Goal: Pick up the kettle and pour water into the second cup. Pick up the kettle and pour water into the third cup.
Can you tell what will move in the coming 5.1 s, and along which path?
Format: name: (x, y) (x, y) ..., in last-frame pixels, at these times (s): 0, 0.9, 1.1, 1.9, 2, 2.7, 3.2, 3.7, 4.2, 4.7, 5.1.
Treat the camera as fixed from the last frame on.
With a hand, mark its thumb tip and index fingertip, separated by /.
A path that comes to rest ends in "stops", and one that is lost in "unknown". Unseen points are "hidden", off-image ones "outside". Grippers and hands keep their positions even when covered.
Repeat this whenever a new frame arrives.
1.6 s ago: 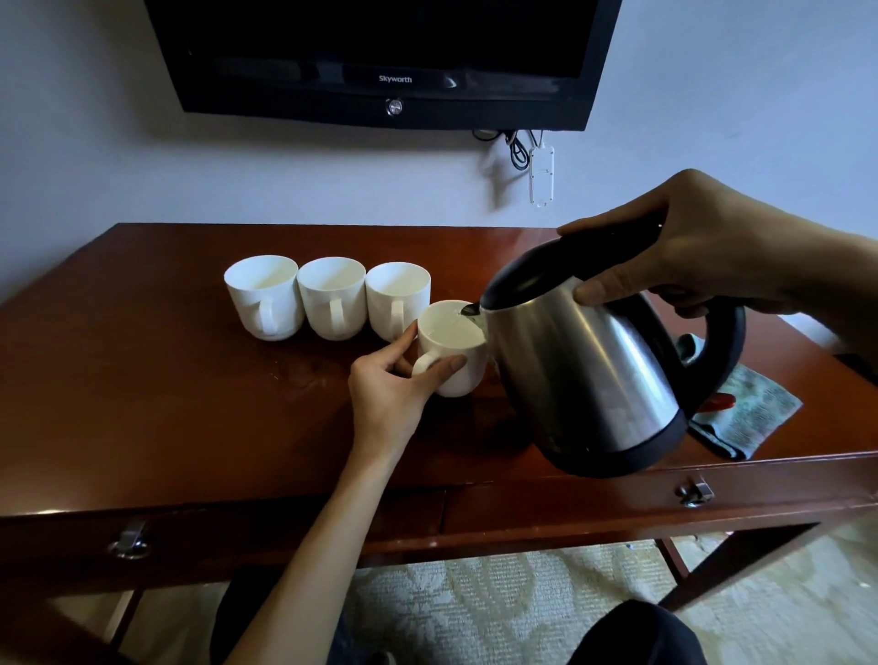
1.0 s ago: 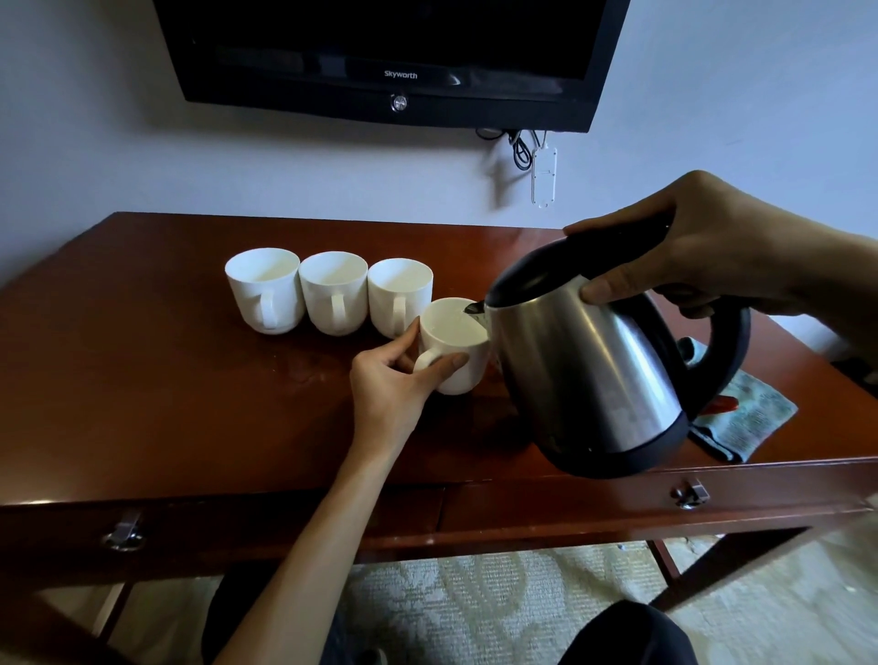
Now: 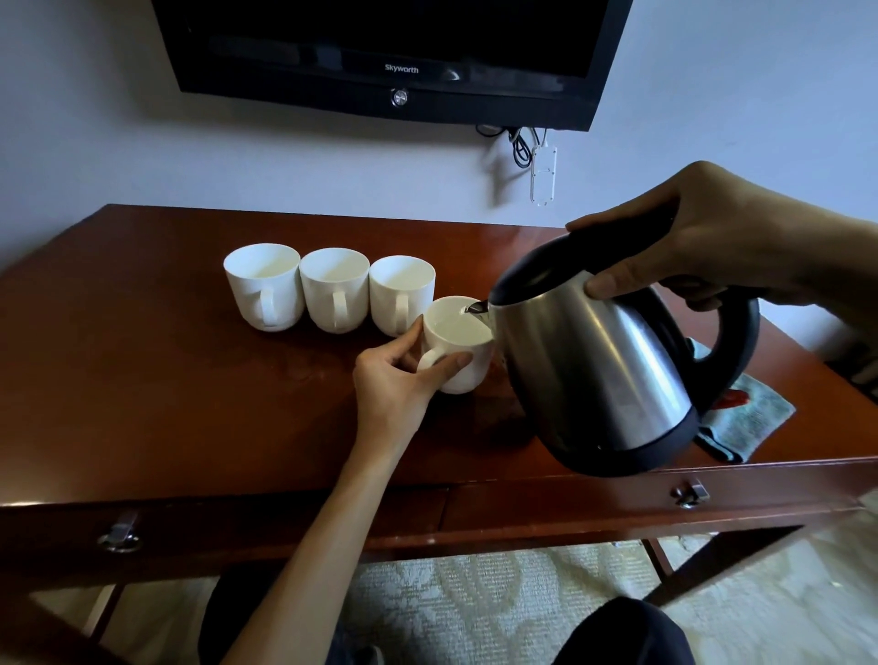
stainless steel kettle with black handle: (595, 355) (596, 356) (596, 355) (596, 359) (595, 361) (602, 391) (606, 396) (611, 392) (612, 394) (599, 388) (578, 372)
white ceramic mug: (458, 344) (458, 343) (459, 343) (458, 344) (459, 343) (462, 342) (479, 307) (493, 299) (476, 291) stops
white ceramic mug: (402, 292) (402, 292) (402, 292) (402, 292) (402, 292) (402, 292) (402, 292) (402, 292) (402, 295) (418, 333) (433, 351)
left hand: (466, 352)/(429, 309) (466, 353)/(427, 312) (466, 353)/(427, 308) (465, 355)/(427, 312) (465, 355)/(427, 311) (483, 348)/(448, 329) (494, 315)/(467, 319) (515, 309)/(492, 316) (421, 318)/(379, 299) (434, 338)/(390, 316) (436, 365)/(411, 322)
right hand: (603, 303)/(562, 248) (599, 301)/(560, 247) (597, 301)/(560, 246) (599, 307)/(565, 249) (600, 307)/(568, 246) (664, 373)/(681, 279) (658, 372)/(681, 282) (669, 373)/(685, 282) (674, 376)/(683, 281) (655, 355)/(650, 259) (587, 307)/(564, 241)

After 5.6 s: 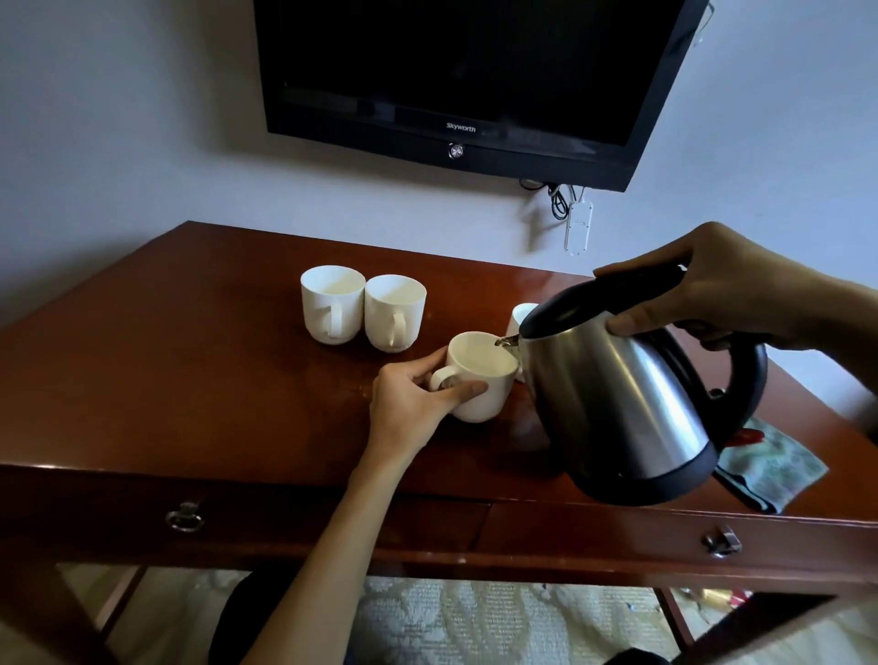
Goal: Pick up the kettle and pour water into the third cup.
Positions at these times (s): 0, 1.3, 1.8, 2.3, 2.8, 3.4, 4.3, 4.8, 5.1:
stainless steel kettle with black handle: (620, 389) (623, 389) (625, 387) (624, 385) (625, 383) (627, 380) (628, 376) stops
right hand: (619, 334)/(591, 287) (620, 339)/(591, 292) (614, 338)/(585, 289) (616, 336)/(585, 287) (613, 336)/(580, 286) (608, 335)/(577, 284) stops

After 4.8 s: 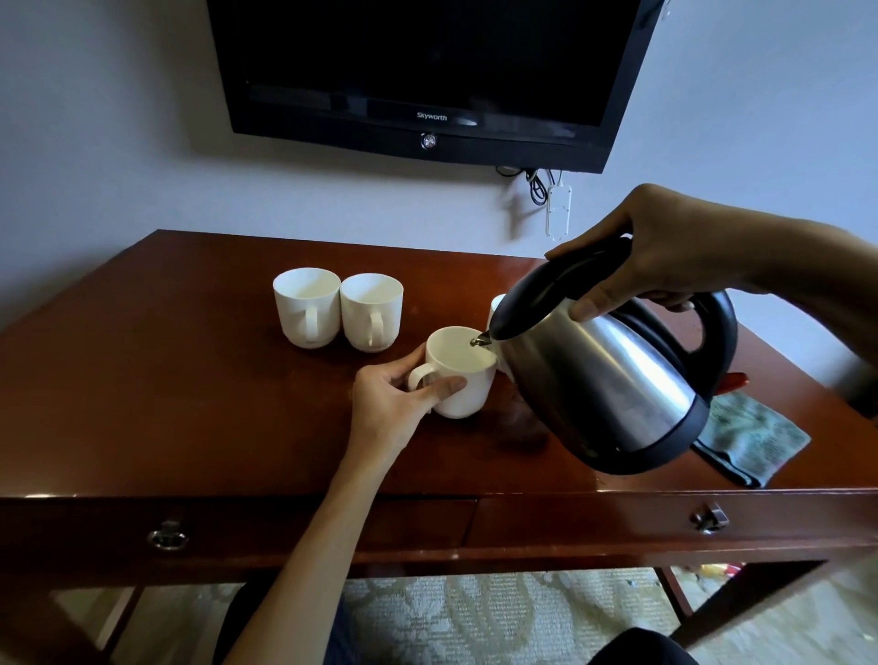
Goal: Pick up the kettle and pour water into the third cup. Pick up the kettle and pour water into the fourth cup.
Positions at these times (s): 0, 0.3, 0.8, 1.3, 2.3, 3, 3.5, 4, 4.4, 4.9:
stainless steel kettle with black handle: (604, 362) (606, 359) (607, 357) (606, 356) (598, 367) (619, 399) (626, 399) (617, 401) stops
white ceramic mug: (460, 372) (460, 372) (459, 372) (461, 372) (459, 371) (454, 346) (464, 325) stops
white ceramic mug: (370, 313) (370, 313) (370, 313) (370, 313) (370, 313) (370, 313) (370, 313) (372, 310) (376, 337) (451, 388)
left hand: (462, 379)/(430, 342) (463, 378)/(430, 343) (461, 379)/(430, 344) (461, 379)/(428, 345) (467, 375)/(427, 342) (476, 349)/(424, 330) (486, 322)/(433, 317) (401, 327)/(348, 313) (409, 337)/(343, 317) (466, 394)/(433, 340)
right hand: (576, 320)/(542, 272) (573, 319)/(542, 271) (573, 316)/(541, 267) (568, 314)/(536, 263) (593, 322)/(564, 265) (666, 383)/(670, 297) (667, 384)/(675, 299) (668, 387)/(672, 299) (665, 381)/(653, 288) (604, 346)/(571, 281)

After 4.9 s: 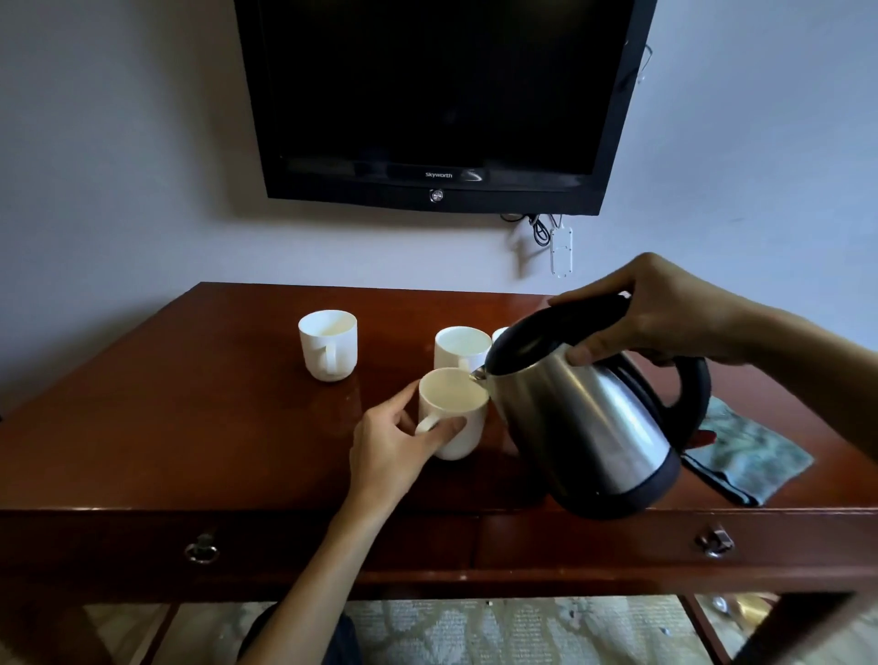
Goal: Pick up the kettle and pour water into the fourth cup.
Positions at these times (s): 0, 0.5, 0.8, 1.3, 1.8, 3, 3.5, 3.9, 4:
stainless steel kettle with black handle: (584, 410) (581, 397) (578, 392) (573, 390) (576, 386) stops
right hand: (570, 365)/(544, 312) (561, 357)/(533, 308) (556, 353)/(525, 306) (554, 356)/(521, 307) (551, 354)/(517, 310) (550, 347)/(521, 300) stops

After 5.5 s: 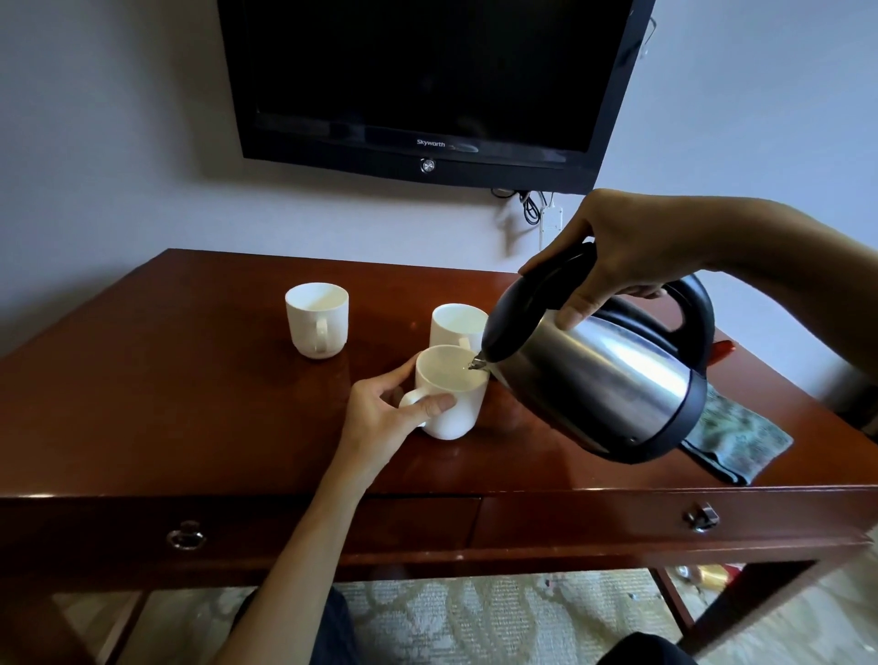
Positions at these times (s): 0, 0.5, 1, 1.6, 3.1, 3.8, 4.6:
stainless steel kettle with black handle: (598, 358) (595, 355) (595, 355) (596, 353) (590, 347) (589, 348) (567, 392)
right hand: (558, 325)/(520, 280) (555, 324)/(514, 279) (556, 323)/(515, 280) (553, 320)/(514, 279) (540, 323)/(499, 280) (544, 321)/(502, 280) (580, 354)/(565, 292)

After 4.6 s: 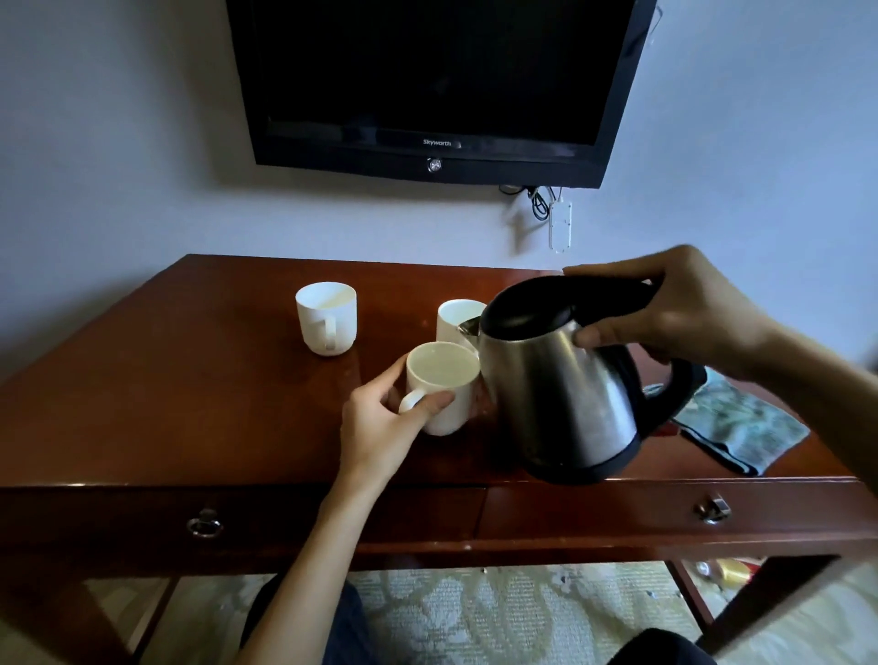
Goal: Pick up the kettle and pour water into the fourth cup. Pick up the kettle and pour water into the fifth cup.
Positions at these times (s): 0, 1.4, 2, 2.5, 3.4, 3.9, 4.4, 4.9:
stainless steel kettle with black handle: (564, 380) (564, 396) (561, 396) (559, 396) (530, 434) (518, 416) (530, 409) (528, 385)
white ceramic mug: (442, 388) (407, 328) stops
white ceramic mug: (327, 318) (327, 318) (327, 318) (329, 317) (407, 400) (416, 391) stops
left hand: (450, 388)/(420, 345) (432, 318)/(380, 323) (336, 331)/(280, 323) (348, 319)/(297, 303) (413, 409)/(397, 387) (412, 402)/(406, 364) (406, 403)/(404, 355) (403, 406)/(407, 360)
right hand: (576, 342)/(560, 281) (601, 377)/(610, 303) (598, 375)/(609, 297) (601, 376)/(610, 299) (541, 377)/(544, 308) (509, 349)/(502, 305) (503, 353)/(506, 308) (494, 319)/(477, 292)

